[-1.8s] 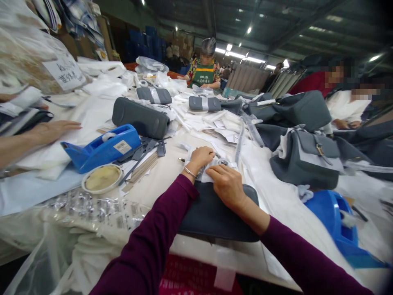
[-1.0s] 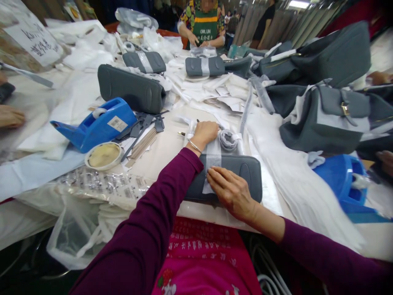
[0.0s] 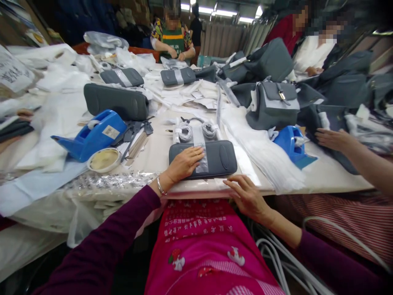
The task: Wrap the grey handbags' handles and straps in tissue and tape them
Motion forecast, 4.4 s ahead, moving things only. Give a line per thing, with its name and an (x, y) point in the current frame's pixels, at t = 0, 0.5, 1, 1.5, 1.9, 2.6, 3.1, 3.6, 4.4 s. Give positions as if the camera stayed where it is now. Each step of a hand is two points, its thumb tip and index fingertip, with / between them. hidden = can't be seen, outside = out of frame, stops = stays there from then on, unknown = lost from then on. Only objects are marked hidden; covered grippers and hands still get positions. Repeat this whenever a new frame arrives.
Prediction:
left hand: (199, 164)/(206, 156) (199, 164)/(206, 156) (199, 165)/(206, 158) (198, 165)/(206, 158) (199, 165)/(206, 158) (200, 167)/(207, 158) (197, 168)/(205, 161) (192, 173)/(200, 169) (194, 175)/(204, 169)
right hand: (233, 189)/(223, 180) (227, 192)/(219, 185) (224, 185)/(219, 183) (209, 183)/(209, 188) (205, 187)/(200, 186) (206, 190)/(203, 194) (202, 165)/(200, 169) (203, 159)/(201, 163) (205, 158)/(203, 156)

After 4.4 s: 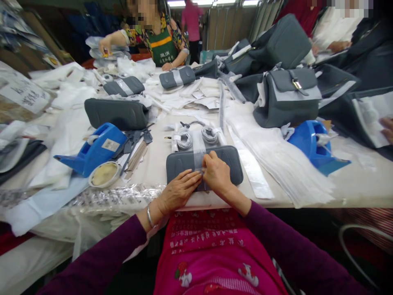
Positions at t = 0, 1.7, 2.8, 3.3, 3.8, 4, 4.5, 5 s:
tissue paper band: (200, 159) hidden (201, 174) (201, 175) (200, 167) (202, 169) (197, 165) (197, 165)
right hand: (206, 168)/(204, 166) (351, 174)/(344, 177) (197, 167)/(200, 170) (195, 169)/(195, 169) (189, 172)/(190, 174) (192, 165)/(191, 165) (197, 162)/(191, 134) (213, 142)/(220, 127)

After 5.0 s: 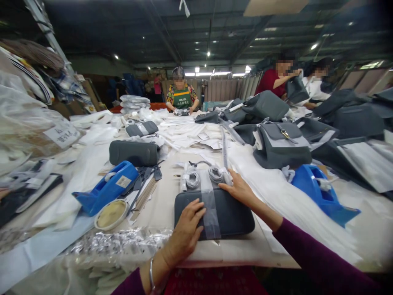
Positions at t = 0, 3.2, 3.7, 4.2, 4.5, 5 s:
grey handbag with coiled straps: (213, 210) (206, 228) stops
bunch of brown hang tags: hidden (55, 143) (133, 158) (149, 196) (156, 188) (145, 196)
single hang tag with string: hidden hidden hidden (167, 185) (166, 185) (157, 175)
left hand: (199, 227)/(208, 211) (64, 130)/(61, 130) (122, 155)/(115, 157) (146, 179)/(150, 176) (162, 183)/(163, 183) (152, 152)/(149, 155)

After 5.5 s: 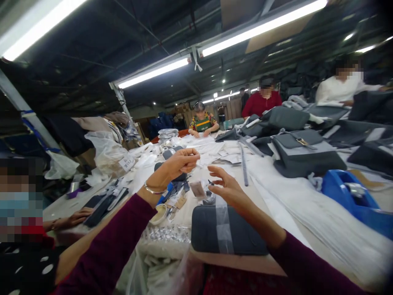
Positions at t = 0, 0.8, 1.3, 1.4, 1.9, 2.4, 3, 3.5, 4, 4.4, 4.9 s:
single hang tag with string: (197, 189) (250, 226) (273, 223) (286, 227) (274, 191) (235, 171) hidden hidden (229, 166) (224, 174) (219, 177)
left hand: (201, 157)/(197, 159) (270, 174)/(258, 172) (244, 198)/(249, 192) (239, 196)/(249, 195) (232, 172)/(233, 173) (226, 182)/(223, 179) (222, 184)/(221, 180) (220, 179)/(221, 177) (222, 174)/(217, 173) (218, 175)/(213, 171) (218, 178)/(217, 178)
right hand: (211, 186)/(208, 169) (240, 201)/(239, 195) (258, 199)/(260, 204) (257, 199)/(260, 205) (251, 172)/(251, 177) (231, 172)/(232, 171) (225, 180)/(227, 178) (225, 171)/(225, 170) (226, 171)/(228, 171) (224, 176)/(226, 175) (227, 179)/(222, 177)

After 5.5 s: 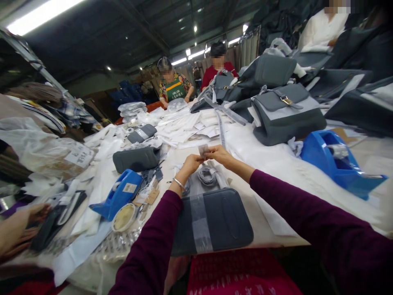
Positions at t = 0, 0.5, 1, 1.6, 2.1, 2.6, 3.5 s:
grey handbag with coiled straps: (210, 216) (210, 216) (210, 216) (204, 221) (215, 212) (214, 210) (205, 190)
tissue paper band: (200, 216) (200, 216) (200, 216) (200, 216) (213, 196) hidden hidden
single hang tag with string: (204, 152) (217, 156) hidden hidden (231, 178) (231, 178) hidden
left hand: (205, 161)/(206, 160) (191, 160)/(191, 155) (165, 209)/(164, 200) (185, 189)/(183, 176) (231, 179)/(239, 180) (237, 183)/(239, 185) (234, 189)/(225, 188)
right hand: (204, 155)/(202, 157) (213, 151)/(213, 151) (238, 202)/(237, 189) (232, 213)/(231, 194) (243, 211)/(240, 196) (235, 201)/(239, 186) unknown

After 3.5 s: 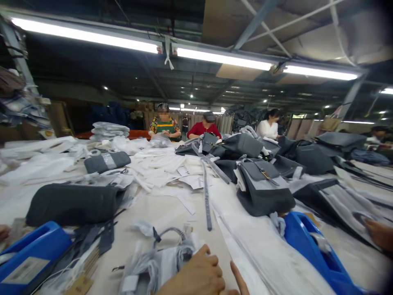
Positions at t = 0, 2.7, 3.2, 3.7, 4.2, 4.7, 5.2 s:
grey handbag with coiled straps: (178, 283) hidden hidden outside outside outside outside
white foam sheet: hidden (135, 137) (166, 182) (168, 182) (280, 291) outside outside

